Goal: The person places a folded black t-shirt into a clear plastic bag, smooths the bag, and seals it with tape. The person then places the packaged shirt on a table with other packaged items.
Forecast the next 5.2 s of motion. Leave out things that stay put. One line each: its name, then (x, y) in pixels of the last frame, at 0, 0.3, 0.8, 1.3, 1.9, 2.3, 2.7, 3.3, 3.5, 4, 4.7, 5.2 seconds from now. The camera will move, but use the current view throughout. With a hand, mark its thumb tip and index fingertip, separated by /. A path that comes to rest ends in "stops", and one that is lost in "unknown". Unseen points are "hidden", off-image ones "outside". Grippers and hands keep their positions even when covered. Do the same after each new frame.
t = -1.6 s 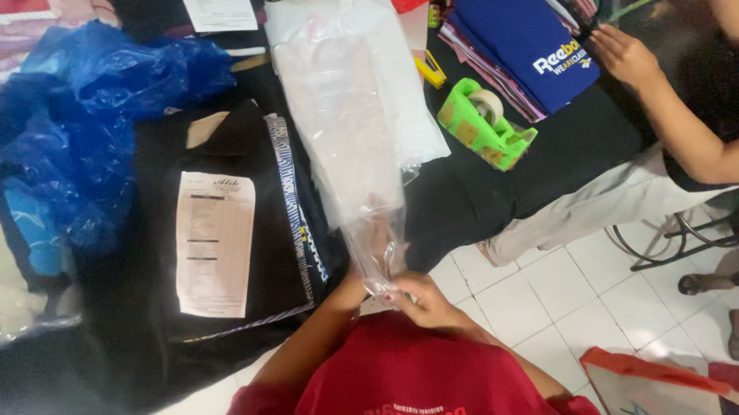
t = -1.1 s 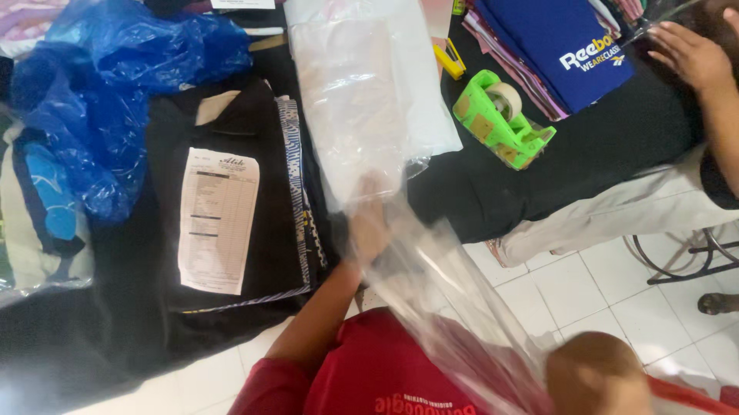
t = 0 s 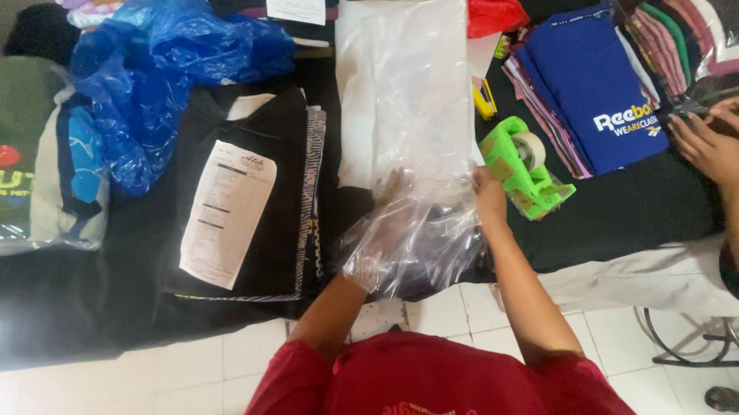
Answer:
clear plastic bag: (413, 240) (410, 263) (339, 274) (357, 269) (247, 319) (223, 318) (175, 355) (193, 342) (193, 343) (208, 339) (235, 339) (233, 350)
pack of clear plastic bags: (421, 98) (419, 137) stops
left hand: (421, 207)/(414, 177) (362, 269)/(377, 243) (144, 309)/(249, 258) (237, 285)/(258, 288) (32, 370)/(54, 362) (114, 398)/(123, 393) (112, 359)/(92, 347) (186, 311)/(197, 289) (190, 307)/(197, 298) (180, 312)/(185, 288) (191, 325)/(193, 323) (199, 335)/(200, 335)
right hand: (463, 180)/(473, 169) (513, 179)/(506, 183) (471, 211)/(468, 217) (477, 255)/(475, 260) (446, 321)/(442, 317) (316, 251)/(309, 241) (247, 256)/(250, 259) (265, 313)/(261, 313) (259, 314)/(256, 313) (260, 323)/(269, 323) (278, 340)/(279, 333) (266, 370)/(267, 336)

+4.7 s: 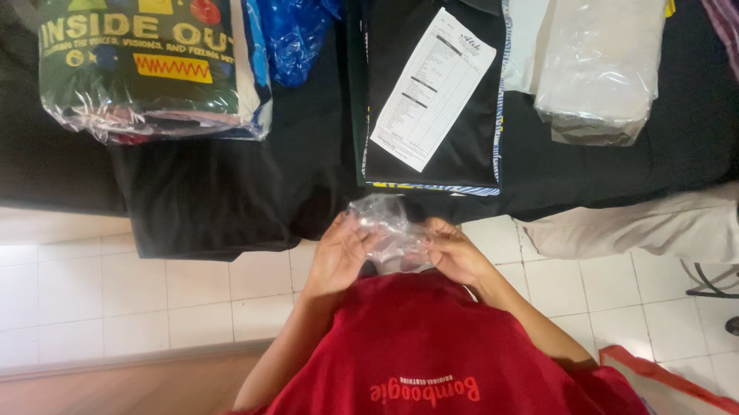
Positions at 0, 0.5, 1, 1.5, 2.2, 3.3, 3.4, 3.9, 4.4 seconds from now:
clear plastic bag: (390, 236) (389, 246) (409, 271) (414, 267) (433, 256) (396, 256) (394, 255) (391, 245) (415, 241)
left hand: (350, 221)/(352, 219) (360, 230)/(357, 231) (367, 286)/(367, 273) (403, 246)/(394, 235) (377, 261)/(373, 247) (333, 238)/(339, 233) (338, 234)/(346, 230) (324, 214)/(327, 222) (344, 219)/(346, 225)
right hand: (429, 241)/(429, 234) (418, 267)/(417, 236) (454, 239)/(449, 243) (436, 229)/(432, 228) (478, 240)/(471, 235) (494, 243)/(488, 238) (468, 266)/(465, 239) (465, 250)/(459, 251) (499, 221)/(485, 224)

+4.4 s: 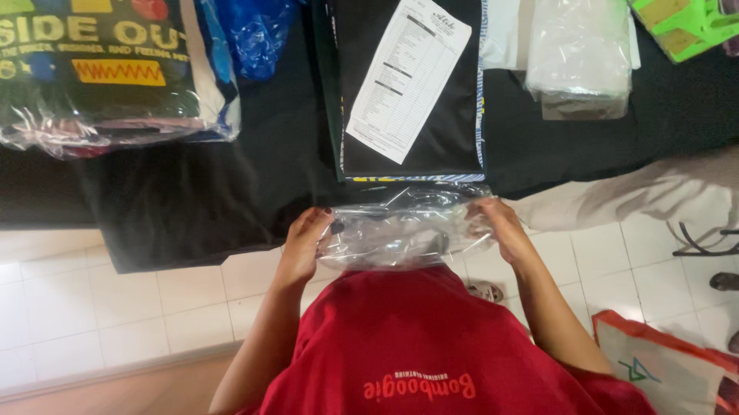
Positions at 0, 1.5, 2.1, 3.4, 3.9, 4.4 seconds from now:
clear plastic bag: (402, 231) (400, 232) (411, 209) (408, 198) (398, 207) (409, 185)
white paper receipt: (408, 81) (408, 81) (408, 81) (401, 66) (414, 106) (423, 102)
left hand: (328, 214)/(330, 220) (308, 148)/(310, 154) (329, 182)/(326, 186) (371, 185)/(369, 170) (367, 193)/(367, 187) (357, 120)/(359, 118)
right hand: (486, 203)/(472, 207) (474, 118)/(471, 112) (487, 144)/(494, 147) (396, 152)/(373, 125) (445, 198)/(447, 189) (448, 133)/(446, 137)

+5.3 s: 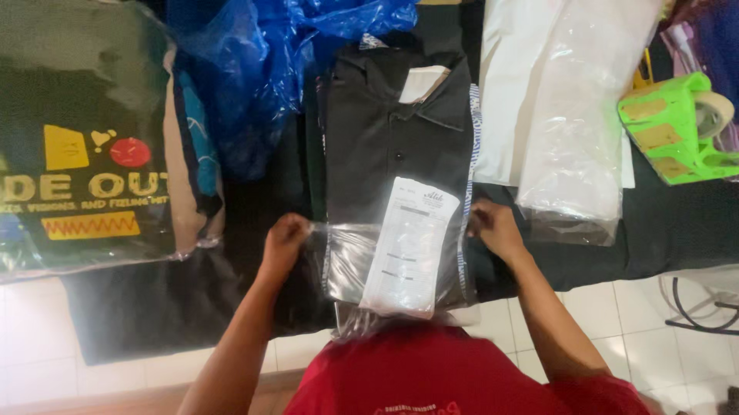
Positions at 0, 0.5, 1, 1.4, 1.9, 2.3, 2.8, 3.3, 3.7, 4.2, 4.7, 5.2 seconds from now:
clear plastic bag: (395, 277) (399, 234) (373, 254) (377, 229) (358, 236) (348, 248) (378, 220) (371, 226) (387, 197) (400, 179) (381, 215) (378, 216)
folded clothes stack with black shirt on top: (398, 179) (398, 179) (378, 221) (388, 199) (381, 212) (387, 220) (383, 202) (379, 233) (396, 235) (402, 230) (397, 242) (391, 238)
white paper receipt: (409, 248) (409, 248) (361, 281) (380, 260) (341, 278) (349, 283) (355, 271) (323, 271) (338, 155) (361, 169) (380, 179) (356, 168)
left hand: (309, 225)/(308, 225) (317, 167)/(330, 174) (303, 144)/(304, 144) (326, 117)/(325, 91) (339, 114)/(342, 115) (344, 122)/(346, 125) (378, 80)/(362, 50) (380, 130)/(385, 149) (516, 234)/(515, 200) (330, 175)/(303, 165) (331, 262)/(311, 226) (336, 296)/(324, 267)
right hand: (473, 217)/(469, 213) (455, 175)/(446, 174) (466, 190)/(458, 195) (449, 167)/(492, 125) (475, 209)/(479, 193) (471, 246)/(463, 238) (484, 151)/(496, 127) (496, 204)/(491, 200) (425, 306)/(426, 292) (487, 145)/(478, 134) (454, 250)/(463, 208) (478, 267)/(454, 249)

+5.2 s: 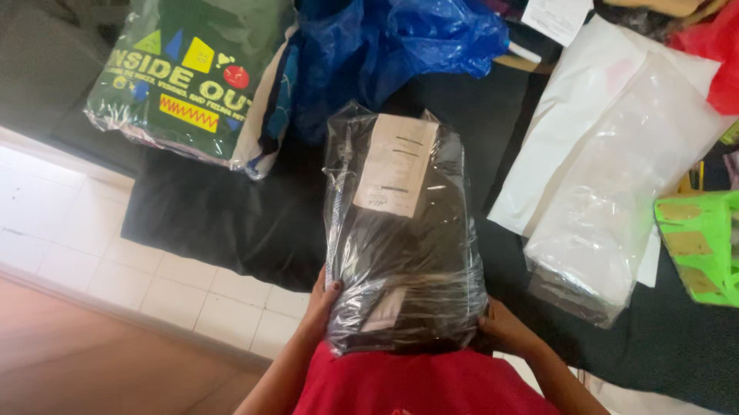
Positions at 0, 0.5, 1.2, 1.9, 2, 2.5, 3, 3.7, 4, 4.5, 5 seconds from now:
clear plastic bag: (402, 233) (414, 210) (405, 190) (402, 189) (406, 193) (398, 191) (403, 208) (407, 212) (405, 207) (415, 206) (423, 172)
folded clothes stack with black shirt on top: (402, 235) (413, 215) (403, 193) (401, 183) (404, 188) (397, 183) (403, 206) (407, 212) (405, 205) (416, 201) (423, 170)
white paper receipt: (395, 165) (405, 138) (388, 120) (386, 105) (390, 94) (393, 90) (411, 151) (411, 136) (391, 144) (425, 122) (436, 103)
left hand: (336, 283)/(337, 259) (352, 255)/(384, 255) (317, 293)/(363, 286) (363, 320)/(372, 309) (351, 326)/(358, 321) (371, 140)/(344, 107) (423, 258)/(385, 197) (336, 116)/(366, 130) (322, 125)/(372, 130) (339, 191)/(354, 186) (369, 261)/(361, 230)
right hand: (476, 315)/(461, 295) (461, 305)/(446, 284) (448, 291)/(446, 264) (426, 274)/(420, 270) (438, 299)/(433, 290) (457, 134)/(471, 113) (458, 253)/(471, 212) (465, 92)/(442, 106) (476, 117)/(465, 106) (481, 217)/(484, 203) (450, 280)/(462, 255)

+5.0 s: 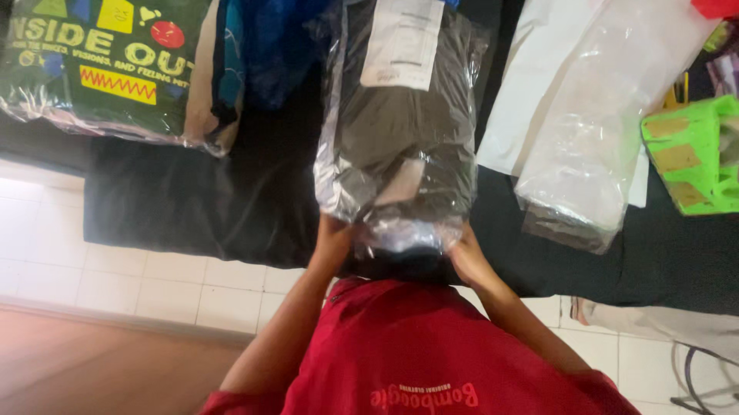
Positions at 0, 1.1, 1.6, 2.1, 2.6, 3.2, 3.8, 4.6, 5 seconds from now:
clear plastic bag: (398, 124) (409, 128) (415, 122) (413, 128) (416, 128) (413, 127) (413, 126) (405, 130) (407, 129)
white paper receipt: (403, 41) hidden (416, 64) stops
left hand: (357, 226)/(343, 195) (334, 225)/(344, 219) (315, 192)/(320, 192) (389, 253)/(391, 227) (397, 221)/(396, 224) (309, 212)/(314, 214) (387, 232)/(387, 228) (383, 227)/(380, 222) (333, 235)/(329, 217)
right hand: (441, 233)/(449, 206) (457, 243)/(450, 238) (458, 226)/(453, 233) (459, 230)/(454, 237) (384, 240)/(393, 220) (404, 235)/(400, 229) (401, 233)/(400, 228) (458, 256)/(460, 248) (396, 235)/(395, 231)

